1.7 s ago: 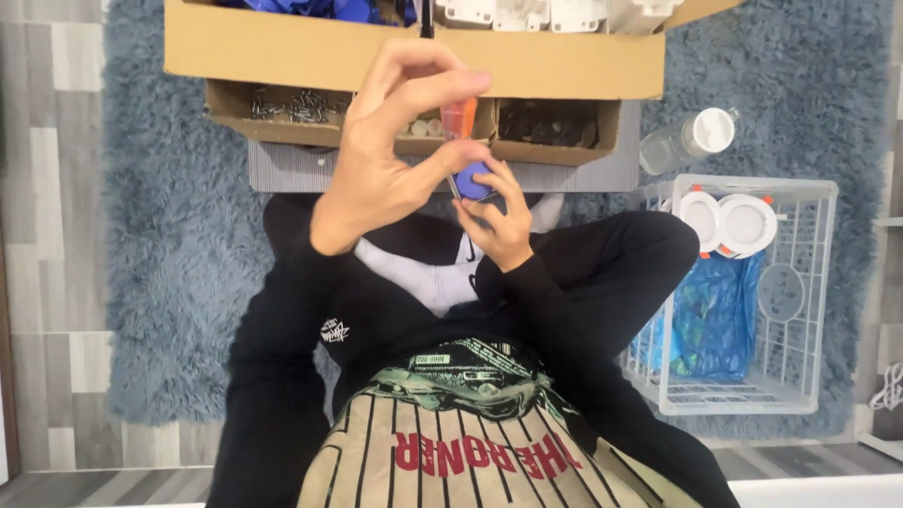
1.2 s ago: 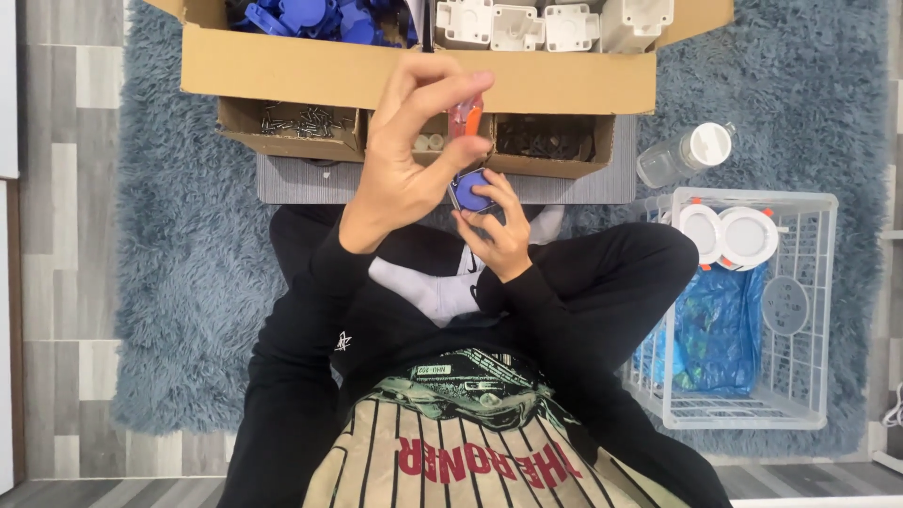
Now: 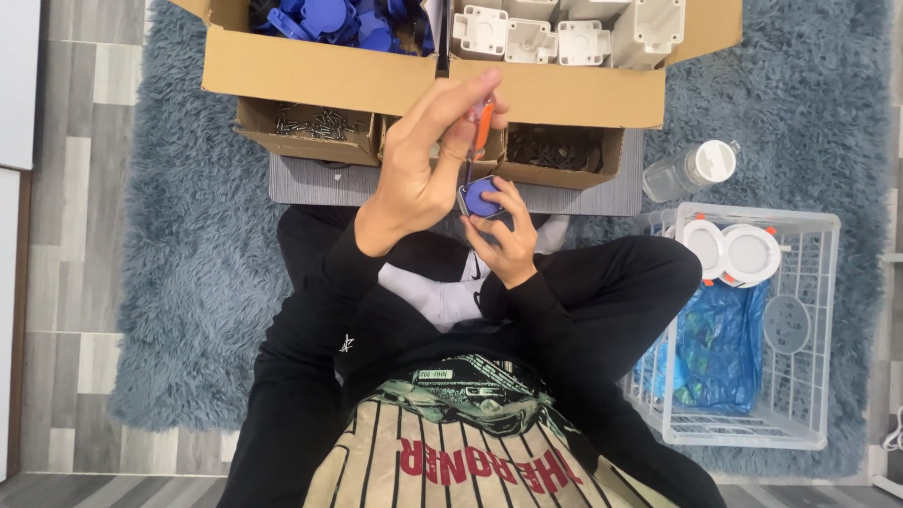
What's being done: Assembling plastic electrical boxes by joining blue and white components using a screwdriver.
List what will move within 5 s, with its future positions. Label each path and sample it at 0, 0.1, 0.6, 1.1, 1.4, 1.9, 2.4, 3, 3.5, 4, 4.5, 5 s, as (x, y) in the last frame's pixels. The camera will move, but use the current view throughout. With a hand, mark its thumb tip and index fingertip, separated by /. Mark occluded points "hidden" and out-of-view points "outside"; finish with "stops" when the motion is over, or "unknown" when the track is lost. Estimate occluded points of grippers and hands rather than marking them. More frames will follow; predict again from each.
left hand: (482, 123)/(497, 78) (490, 132)/(502, 84) (501, 140)/(501, 84) (501, 140)/(498, 86) (474, 125)/(493, 83) (496, 139)/(495, 87) (498, 138)/(491, 84) (472, 123)/(491, 77) (488, 133)/(491, 76) (494, 141)/(484, 77) (494, 139)/(470, 67) (496, 147)/(469, 64)

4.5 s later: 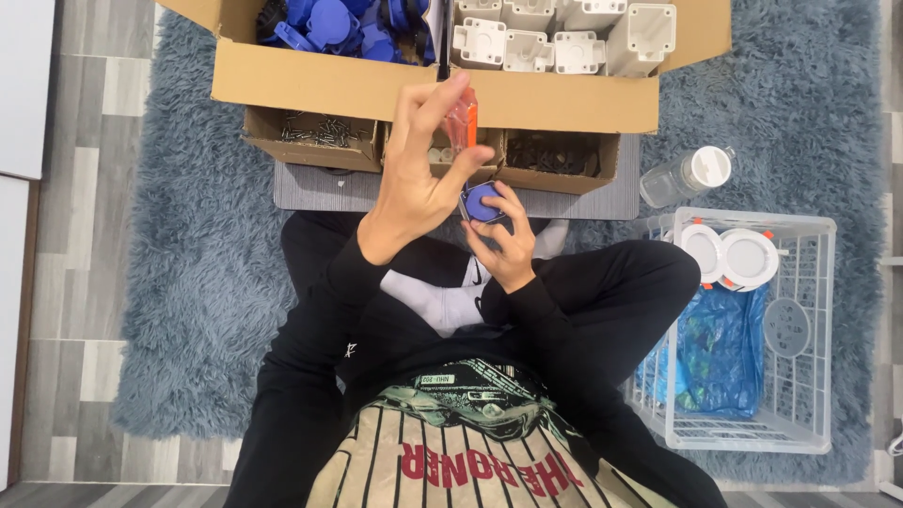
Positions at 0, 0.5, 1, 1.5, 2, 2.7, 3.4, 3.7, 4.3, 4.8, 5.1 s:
orange-handled screwdriver: (463, 133) (466, 132) (409, 185) (460, 293) stops
assembled white box with blue lid: (483, 203) (482, 202) (485, 203) (491, 201) (502, 238) (489, 274) (485, 287) stops
left hand: (491, 146)/(467, 78) (493, 154)/(465, 74) (444, 202)/(382, 131) (460, 290)/(475, 291) (456, 322)/(466, 313) (471, 275)/(478, 245) (470, 272)/(488, 263) (479, 294)/(488, 269) (478, 289)/(485, 264) (476, 284)/(486, 266) (485, 302)/(484, 270)
right hand: (464, 224)/(477, 231) (463, 223)/(476, 230) (467, 220)/(488, 208) (468, 220)/(508, 187) (486, 251)/(521, 214) (486, 298)/(504, 249) (483, 306)/(489, 265) (491, 299)/(499, 256) (488, 309)/(498, 260) (487, 310)/(497, 263) (498, 299)/(497, 261)

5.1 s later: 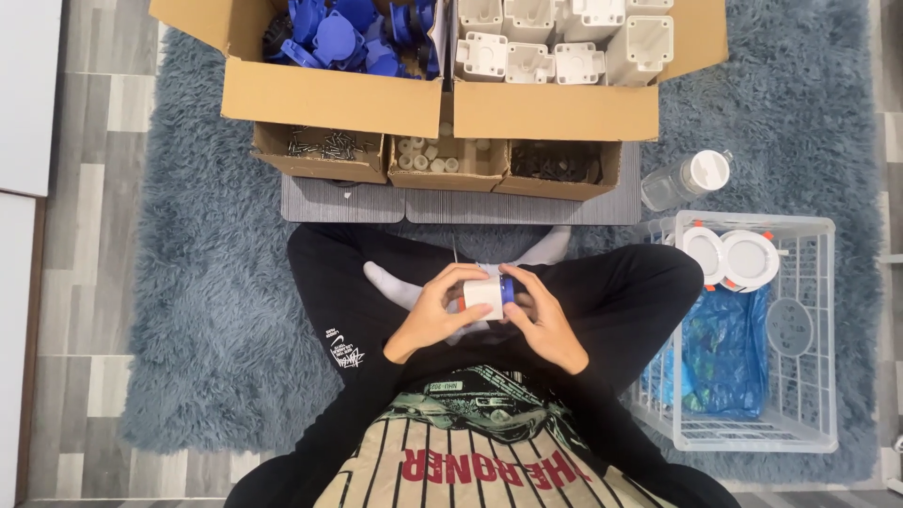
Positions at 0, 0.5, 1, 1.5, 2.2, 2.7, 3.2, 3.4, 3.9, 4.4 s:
assembled white box with blue lid: (487, 296) (488, 296) (489, 292) (487, 296) (503, 293) (512, 305) (536, 328) (642, 323) (682, 391) hidden
left hand: (490, 309)/(488, 277) (486, 305)/(484, 267) (491, 316)/(482, 266) (478, 287)/(485, 273) (499, 313)/(497, 270) (502, 309)/(508, 284) (530, 344)/(536, 303) (515, 324)/(524, 293) (506, 250)/(518, 230) unknown
right hand: (503, 306)/(501, 268) (492, 317)/(494, 278) (503, 308)/(506, 266) (495, 316)/(498, 277) (504, 317)/(509, 274) (520, 322)/(525, 286) (559, 329)/(560, 299) (652, 337)/(671, 305) (677, 400)/(682, 373) (667, 402)/(671, 378)

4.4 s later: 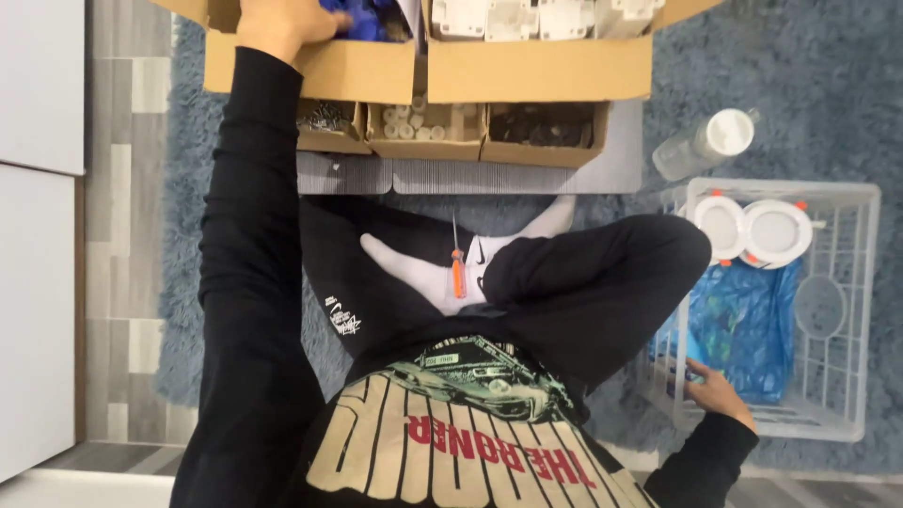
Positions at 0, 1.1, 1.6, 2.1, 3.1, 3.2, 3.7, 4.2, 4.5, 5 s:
blue socket cover: hidden (422, 210) (436, 196) (431, 186) (447, 198) stops
black rubber gasket: hidden hidden (543, 128) (518, 164) (448, 200) (448, 199) (448, 193) stops
right hand: (674, 385)/(682, 361) (504, 114)/(535, 127) (554, 126)/(548, 117) (537, 168)/(529, 158) (463, 217)/(461, 213) (463, 214)/(461, 210) (463, 207)/(461, 203) (465, 200)/(459, 197) (464, 201)/(458, 198) (468, 208)/(463, 206)

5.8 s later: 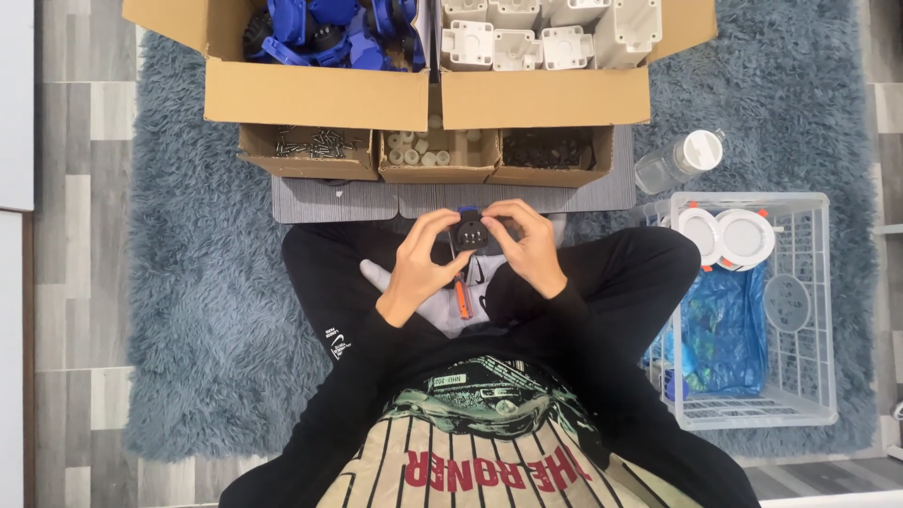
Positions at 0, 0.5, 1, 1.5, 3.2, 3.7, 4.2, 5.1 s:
blue socket cover: (470, 230) (476, 237) (471, 247) (465, 252) (430, 265) (441, 275) (456, 286) (458, 290)
black rubber gasket: (471, 234) (477, 242) (473, 253) (467, 258) (438, 265) hidden hidden hidden
white plastic housing: (576, 8) (576, 8) hidden hidden hidden (493, 258) (487, 276) (475, 277)
left hand: (471, 246)/(458, 217) (476, 255)/(468, 224) (458, 243)/(458, 235) (471, 281)/(454, 237) (430, 275)/(414, 236) (459, 295)/(447, 254) (470, 309)/(460, 266) (448, 304)/(459, 232)
right hand: (486, 218)/(483, 214) (492, 227)/(490, 222) (487, 236)/(483, 231) (479, 239)/(478, 234) unknown

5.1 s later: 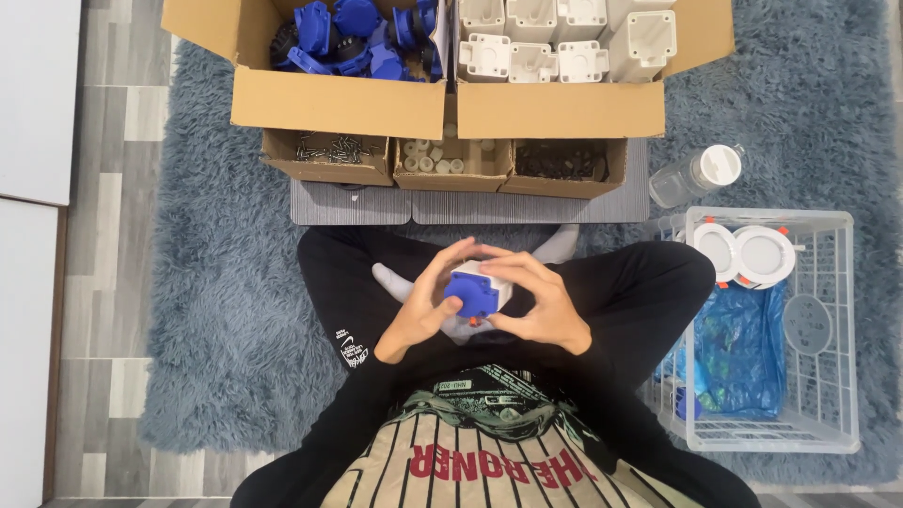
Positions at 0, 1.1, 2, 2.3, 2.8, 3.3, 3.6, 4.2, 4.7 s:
blue socket cover: (470, 295) (422, 284) (426, 284) (422, 285) (425, 285) (434, 286) (439, 286) (465, 301) (460, 303)
white plastic housing: (487, 284) (444, 276) (447, 276) (444, 277) (445, 276) (447, 273) (449, 273) (462, 278) (461, 281)
small white threaded plug: hidden hidden hidden (459, 155) (474, 272) (470, 274) (474, 277) (486, 270) (486, 271)
left hand: (459, 307)/(473, 240) (431, 274)/(438, 254) (438, 273)/(443, 255) (432, 269)/(440, 255) (433, 268)/(443, 254) (446, 274)/(445, 255) (455, 277)/(450, 255) (490, 305)/(462, 266) (485, 306)/(462, 270)
right hand: (481, 311)/(480, 269) (426, 144)/(443, 156) (414, 145)/(456, 169) (438, 159)/(451, 158) (477, 276)/(470, 260) (477, 283)/(468, 272) (475, 287)/(472, 278) (484, 269)/(482, 283) (493, 276)/(486, 297)

